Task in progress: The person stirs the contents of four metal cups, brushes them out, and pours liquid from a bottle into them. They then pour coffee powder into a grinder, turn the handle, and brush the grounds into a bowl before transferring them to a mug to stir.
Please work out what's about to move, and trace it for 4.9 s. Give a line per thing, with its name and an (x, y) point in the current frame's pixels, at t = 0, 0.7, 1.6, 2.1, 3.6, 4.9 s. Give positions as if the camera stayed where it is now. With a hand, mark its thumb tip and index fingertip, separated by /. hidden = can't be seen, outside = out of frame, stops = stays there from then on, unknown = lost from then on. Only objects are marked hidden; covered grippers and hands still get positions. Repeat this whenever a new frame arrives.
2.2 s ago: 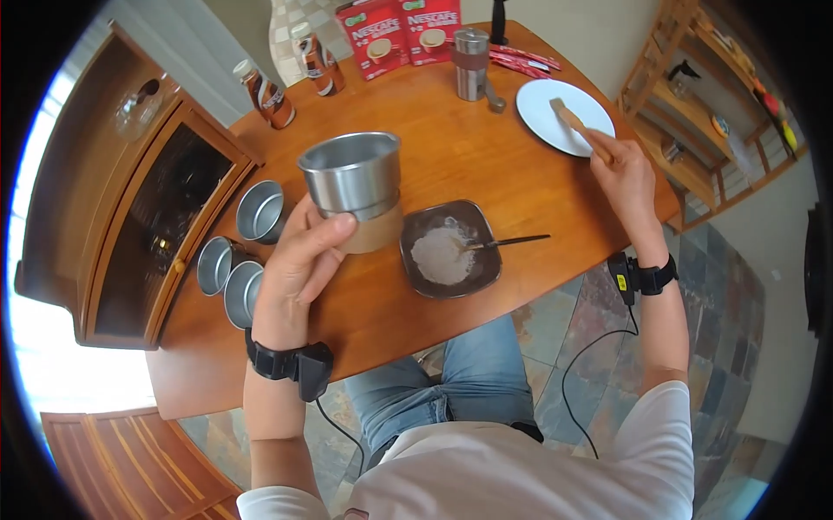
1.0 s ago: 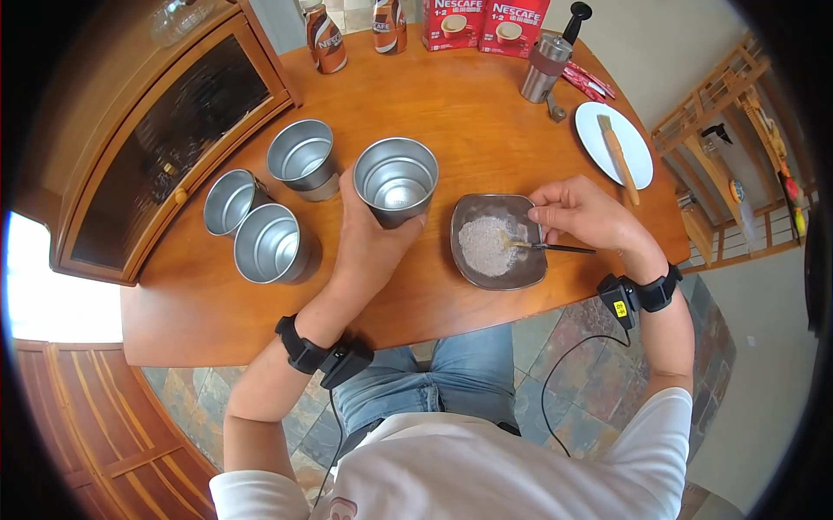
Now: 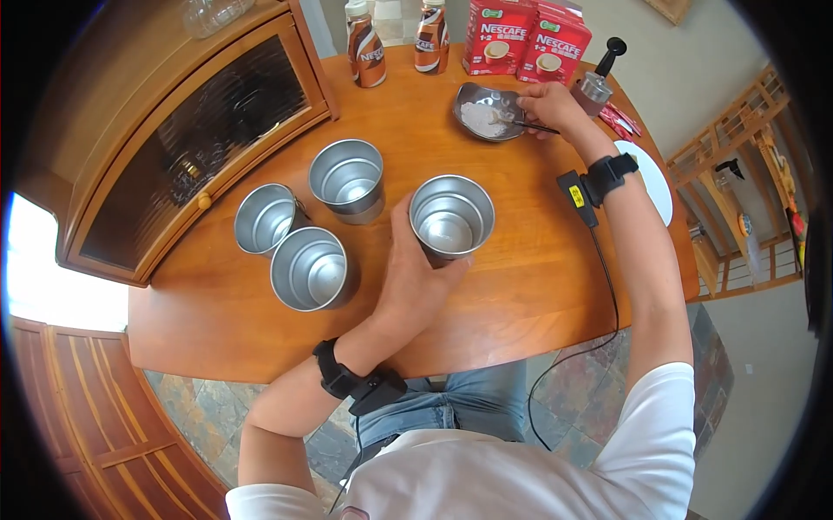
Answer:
metal cup: (450, 218) (453, 218) (463, 232) (516, 247) stops
metal cup: (314, 269) (314, 269) (384, 268) (430, 270) stops
brown coffee bottle with white cap: (366, 48) (366, 48) (366, 48) (366, 48) (365, 49) (385, 125)
left hand: (463, 257)/(422, 191) (465, 260)/(407, 190) (398, 310)/(347, 250) (289, 257)/(213, 204) (391, 59)/(364, 48) (335, 112)/(393, 74)
right hand: (517, 100)/(514, 105) (453, 263)/(455, 181) (459, 278)/(477, 199) (449, 154)/(448, 118) (555, 167)/(542, 185) (552, 175)/(543, 185)

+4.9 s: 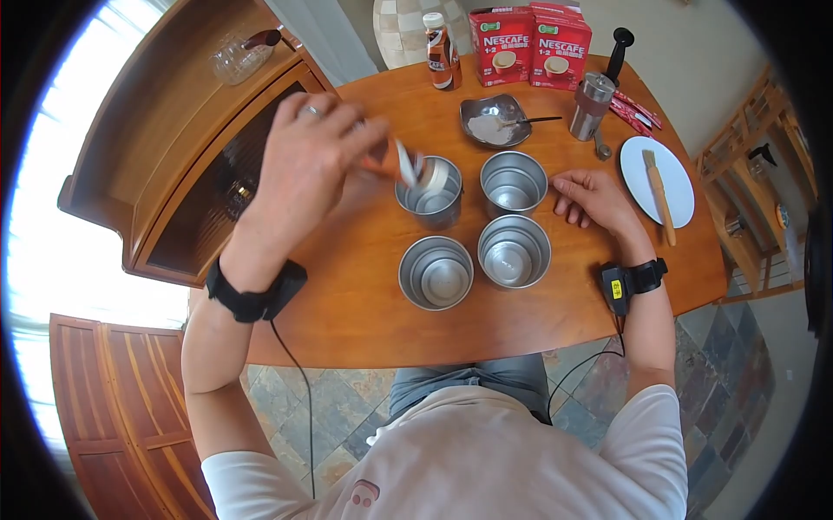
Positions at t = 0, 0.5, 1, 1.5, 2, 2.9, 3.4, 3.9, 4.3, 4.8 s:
brown coffee bottle with white cap: (388, 159) (496, 160) (524, 144) (372, 249) (363, 279) (491, 205) (433, 134) (383, 74) stops
left hand: (346, 154)/(384, 120) (452, 147)/(491, 127) (491, 125)/(518, 115) (327, 257)/(363, 203) (330, 263)/(349, 240) (442, 190)/(485, 167) (419, 180)/(428, 116) (407, 77)/(380, 60) (407, 77)/(370, 66) (397, 201)/(395, 143)
right hand: (557, 180)/(552, 190) (559, 181)/(553, 191) (556, 183)/(552, 193) (556, 180)/(550, 188) (558, 179)/(552, 188) (558, 181)/(554, 190) (557, 182)/(553, 191) (558, 182)/(551, 188) (551, 206)/(545, 182) (526, 222)/(525, 154)

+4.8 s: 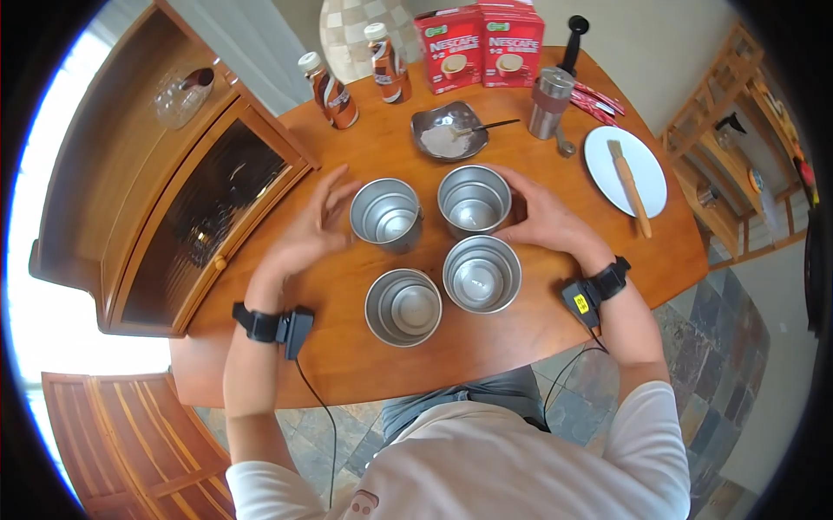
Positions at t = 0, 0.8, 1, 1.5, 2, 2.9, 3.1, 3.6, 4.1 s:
metal cup: (482, 273) (482, 273) (482, 273) (482, 273) (482, 273) (479, 276) (479, 273) (465, 295) (525, 273)
metal cup: (387, 214) (383, 202) (378, 207) (354, 200) (441, 212) (522, 264) (576, 243) (546, 255) (546, 255)
metal cup: (474, 200) (425, 158) (371, 185) (503, 186) stops
left hand: (354, 234)/(346, 171) (396, 243)/(366, 176) (392, 243)/(359, 171) (367, 228)/(334, 175) (460, 284)/(377, 166) (476, 322)/(464, 240) (477, 316)/(468, 241) (470, 341)/(454, 236) (405, 371)/(348, 245)
right hand: (491, 239)/(483, 166) (468, 156)/(428, 101) (422, 173)/(352, 164) (500, 219)/(515, 159) (432, 309)/(460, 145) (542, 266)/(518, 244) (547, 280)/(602, 213) (545, 298)/(619, 215) (499, 327)/(559, 214)

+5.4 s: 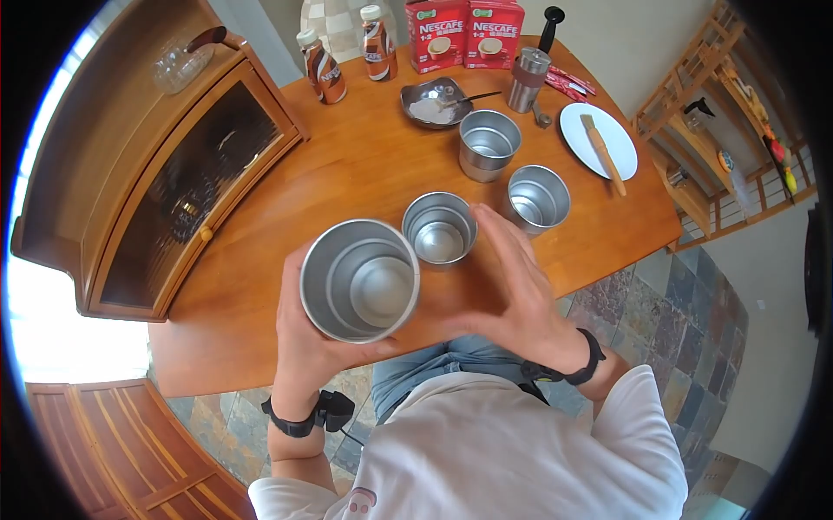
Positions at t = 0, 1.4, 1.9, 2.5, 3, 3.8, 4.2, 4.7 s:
metal cup: (439, 230) (439, 230) (328, 258) (66, 244) (73, 235) stops
metal cup: (361, 281) (610, 192) (459, 291) (80, 196) (80, 199) (80, 199) (80, 199) (75, 204)
metal cup: (536, 200) (536, 200) (536, 200) (536, 200) (536, 200) (536, 200) (529, 203) (154, 122)
metal cup: (488, 144) (488, 144) (488, 144) (488, 144) (488, 144) (488, 144) (483, 147) (82, 175)
left hand: (404, 340)/(338, 238) (453, 283)/(413, 174) (354, 311)/(314, 214) (69, 235)/(50, 245) (74, 232)/(54, 245) (460, 171)/(414, 109) (497, 174)/(445, 121) (91, 165)/(52, 180)
right hand: (450, 315)/(487, 199) (601, 216)/(627, 175) (456, 347)/(479, 243) (77, 217)/(86, 152) (86, 213)/(92, 175) (526, 208)/(603, 129) (517, 242)/(542, 187) (138, 178)/(162, 89)

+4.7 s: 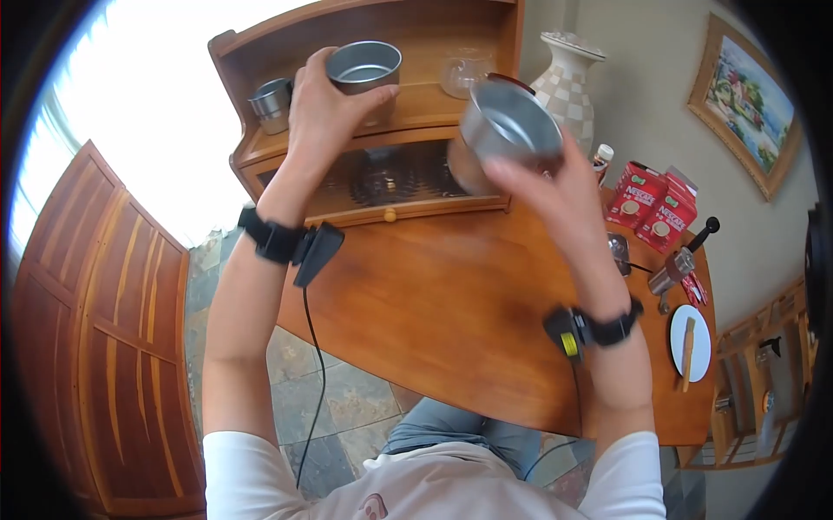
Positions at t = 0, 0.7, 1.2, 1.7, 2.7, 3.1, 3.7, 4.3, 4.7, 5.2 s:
metal cup: (320, 89) (298, 86) (324, 89) (321, 99) stops
metal cup: (505, 136) (416, 81) stops
steel hand coffee grinder: (670, 273) (670, 273) (670, 273) (670, 273) (670, 273) (670, 273) (670, 273) (672, 273) (682, 295) (572, 341)
round steel grinder lid: (683, 261) (683, 261) (683, 261) (683, 261) (683, 261) (683, 261) (683, 261) (685, 260) (697, 284) (586, 334)
left hand: (393, 87)/(336, 51) (363, 102)/(345, 68) (325, 89)/(309, 78) (271, 78)/(248, 66) (322, 105)/(265, 66) (425, 96)/(404, 50) (599, 244)/(580, 228) (578, 247)/(577, 260) (545, 278)/(543, 281) (565, 365)/(582, 296)
right hand: (492, 169)/(517, 118) (407, 102)/(446, 78) (407, 94)/(453, 58) (420, 109)/(453, 64) (482, 284)/(496, 238) (515, 327)/(528, 293) (614, 388)/(613, 377) (672, 265)/(696, 257) (680, 285)/(698, 278) (562, 360)/(591, 312)

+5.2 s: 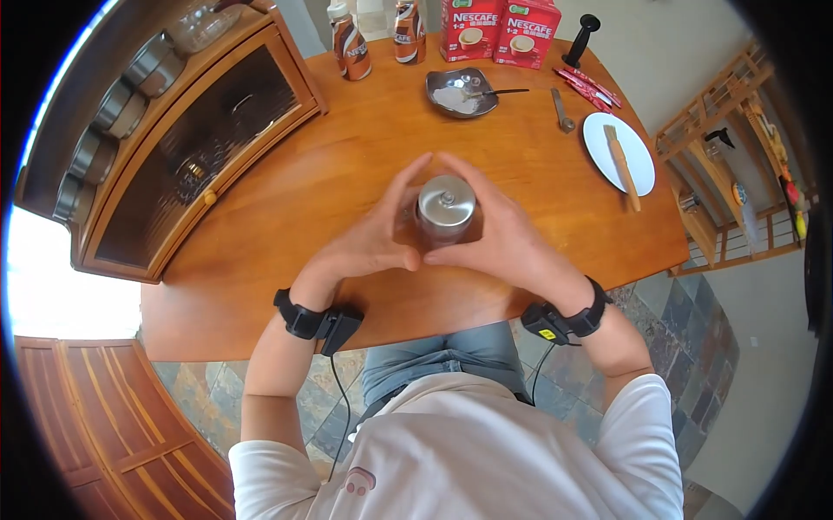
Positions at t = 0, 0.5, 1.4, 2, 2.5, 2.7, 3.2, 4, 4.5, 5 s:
steel hand coffee grinder: (444, 216) (436, 227) (433, 249) (431, 240) (441, 239) (444, 238) (437, 236) (436, 230) (435, 230) (432, 244)
round steel grinder lid: (446, 201) (426, 220) (433, 231) (423, 212) (548, 106) (502, 124) (512, 181) (503, 188) (535, 197) (538, 187)
left hand: (424, 260)/(427, 157) (456, 262)/(448, 201) (445, 274)/(452, 226) (448, 256)/(446, 216) (454, 269)/(453, 220) (457, 271)/(454, 217) (449, 265)/(446, 218) (459, 272)/(444, 213) (450, 266)/(444, 206) (453, 267)/(444, 209)
right hand: (434, 248)/(442, 171) (409, 240)/(425, 183) (410, 266)/(402, 225) (416, 258)/(404, 190) (615, 163)/(532, 85) (506, 138)/(502, 100) (523, 171)/(505, 188) (501, 211)/(511, 173) (534, 216)/(542, 182) (616, 95)/(617, 97)

